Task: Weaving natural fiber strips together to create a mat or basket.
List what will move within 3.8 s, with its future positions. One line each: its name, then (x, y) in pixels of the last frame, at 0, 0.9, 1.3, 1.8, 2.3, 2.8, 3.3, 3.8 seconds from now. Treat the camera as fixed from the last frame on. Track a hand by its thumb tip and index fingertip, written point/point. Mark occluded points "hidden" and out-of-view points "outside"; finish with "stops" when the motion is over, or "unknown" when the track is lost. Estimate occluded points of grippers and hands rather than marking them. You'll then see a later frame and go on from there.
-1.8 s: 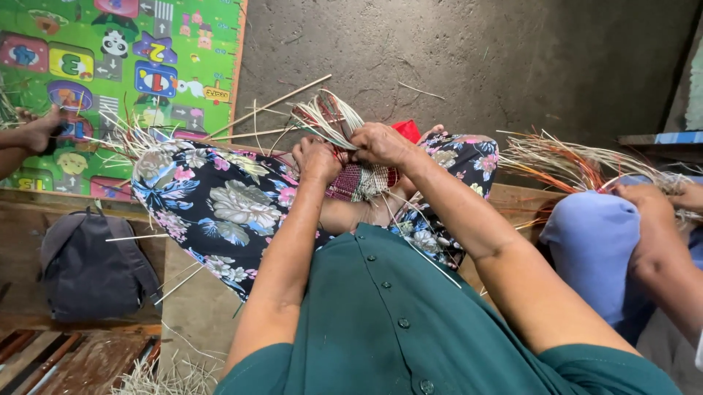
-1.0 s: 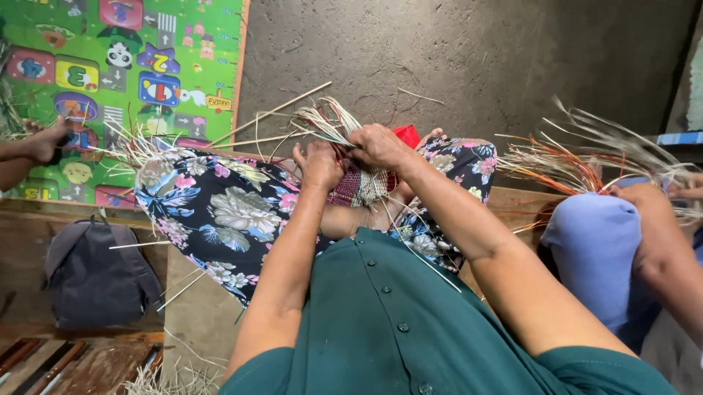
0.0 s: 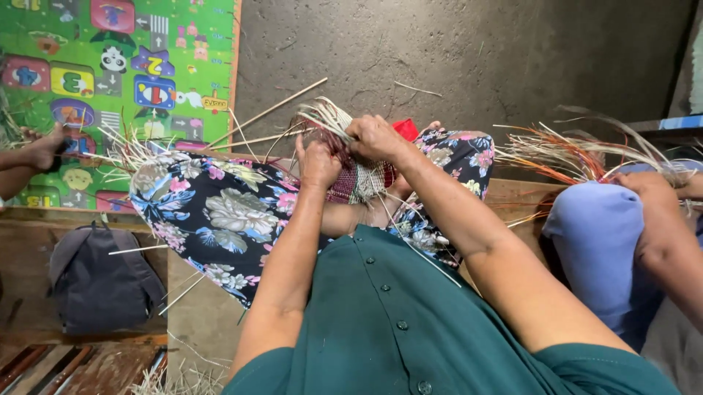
right hand: (349, 149)/(355, 144) (355, 154)/(360, 150) (353, 143)/(361, 141) (355, 158)/(364, 152) (355, 148)/(362, 145) (349, 135)/(361, 131) (357, 144)/(367, 140) (361, 153)/(368, 149)

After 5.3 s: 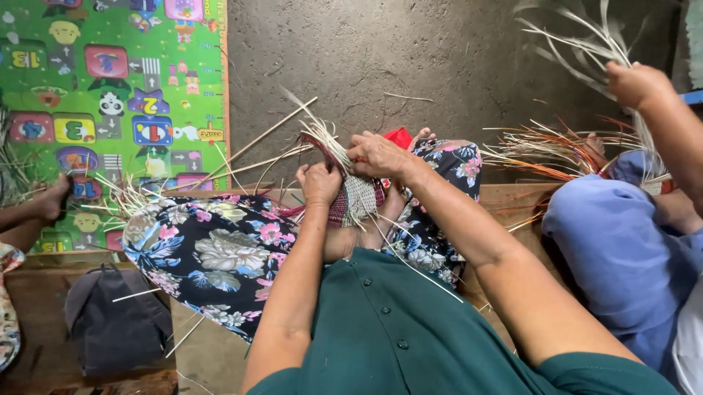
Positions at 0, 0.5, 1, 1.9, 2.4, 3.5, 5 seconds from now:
right hand: (348, 171)/(356, 165) (348, 158)/(353, 156) (347, 157)/(348, 155) (348, 153)/(348, 152) (352, 155)/(353, 151) (355, 160)/(354, 156) (352, 150)/(348, 149)

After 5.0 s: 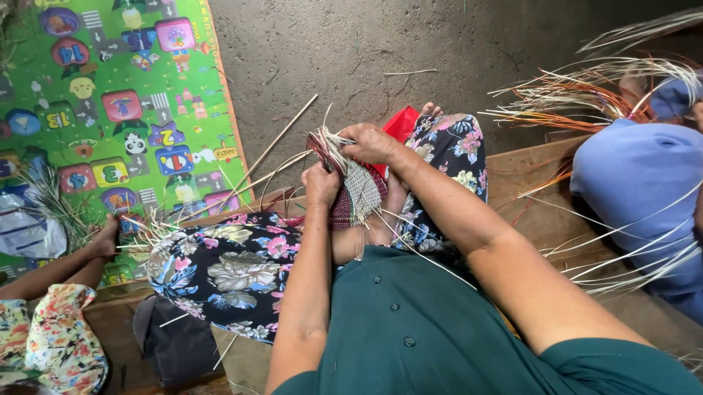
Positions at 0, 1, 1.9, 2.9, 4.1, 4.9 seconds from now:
maroon and cream woven piece with loose fiber strips: (356, 189) (356, 191) (357, 194) (361, 193) (370, 192) (371, 200)
right hand: (344, 153)/(342, 152) (343, 150)/(337, 142) (370, 178)/(359, 167) (351, 159)/(347, 157) (344, 146)/(345, 146) (348, 175)/(345, 171)

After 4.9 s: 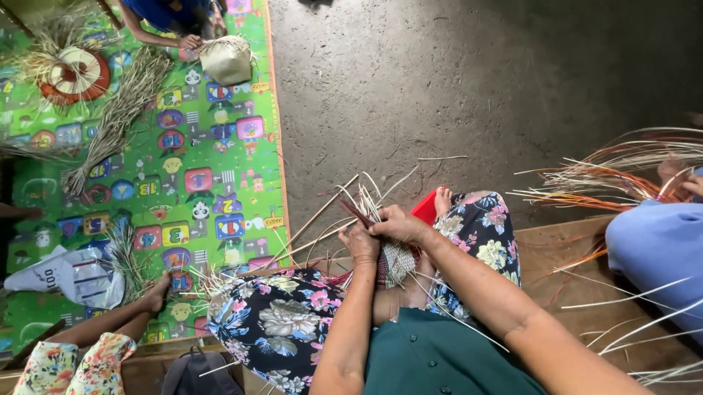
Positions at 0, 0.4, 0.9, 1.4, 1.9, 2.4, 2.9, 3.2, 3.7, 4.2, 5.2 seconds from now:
maroon and cream woven piece with loose fiber strips: (393, 259) (390, 255) (378, 260) (381, 256) (383, 258) (378, 261) (389, 265) (375, 257) (377, 257) (388, 263) (383, 260)
left hand: (372, 227)/(371, 228) (374, 226)/(369, 225) (313, 188)/(304, 194) (247, 165)/(240, 186) (378, 216)/(377, 216) (352, 213)/(345, 214) (389, 239)/(384, 230) (414, 261)/(407, 257) (463, 324)/(458, 286) (384, 250)/(392, 242) (362, 226)/(358, 231)
right hand: (374, 234)/(371, 230) (352, 205)/(353, 201) (464, 285)/(459, 281) (554, 372)/outside (423, 241)/(416, 236) (374, 218)/(374, 218) (377, 204)/(376, 198) (438, 162)/(437, 165) (428, 141)/(423, 141) (373, 219)/(378, 223) (363, 223)/(371, 221)

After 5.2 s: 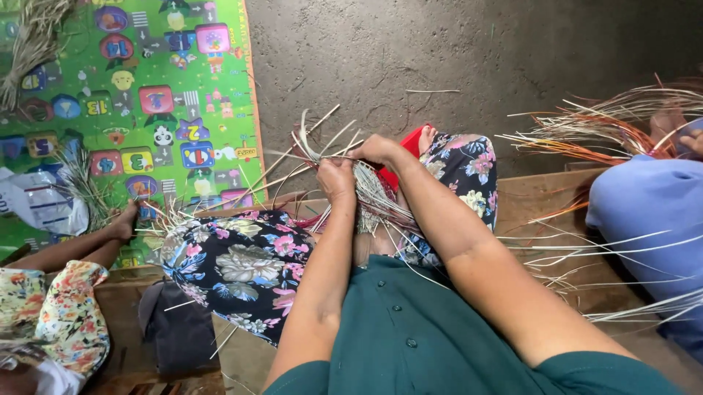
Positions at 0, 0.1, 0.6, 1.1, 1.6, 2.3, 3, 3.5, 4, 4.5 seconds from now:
maroon and cream woven piece with loose fiber strips: (368, 197) (368, 197) (370, 201) (372, 214) (370, 201) (378, 200) (373, 200) (373, 203) (368, 220) (367, 210)
left hand: (347, 161)/(342, 166) (343, 161)/(337, 164) (361, 168)/(352, 163) (363, 159)/(358, 162) (347, 165)/(341, 168) (368, 165)/(362, 166) (349, 164)/(343, 169) (361, 167)/(365, 167) (345, 200)/(342, 199) (343, 212)/(343, 214)
right hand: (348, 157)/(357, 156) (352, 151)/(356, 151) (434, 47)/(426, 49) (296, 193)/(296, 204) (354, 154)/(357, 156) (381, 46)/(376, 49) (355, 157)/(363, 158) (455, 31)/(448, 28) (341, 188)/(335, 184) (369, 169)/(369, 167)

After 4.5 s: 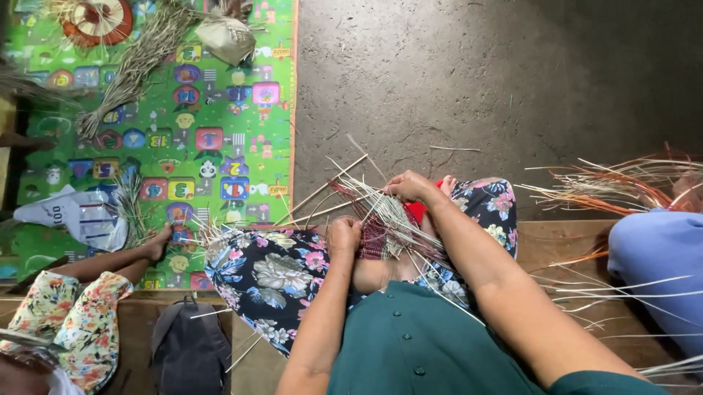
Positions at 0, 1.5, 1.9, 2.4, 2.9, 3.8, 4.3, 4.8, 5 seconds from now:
left hand: (360, 225)/(359, 228) (370, 221)/(369, 221) (369, 221)/(370, 222) (348, 219)/(351, 215) (256, 158)/(262, 162) (359, 213)/(366, 206) (362, 210)/(361, 206) (306, 220)/(304, 215) (342, 228)/(342, 227)
right hand: (386, 193)/(386, 192) (405, 203)/(401, 206) (404, 205)/(402, 205) (403, 203)/(405, 209) stops

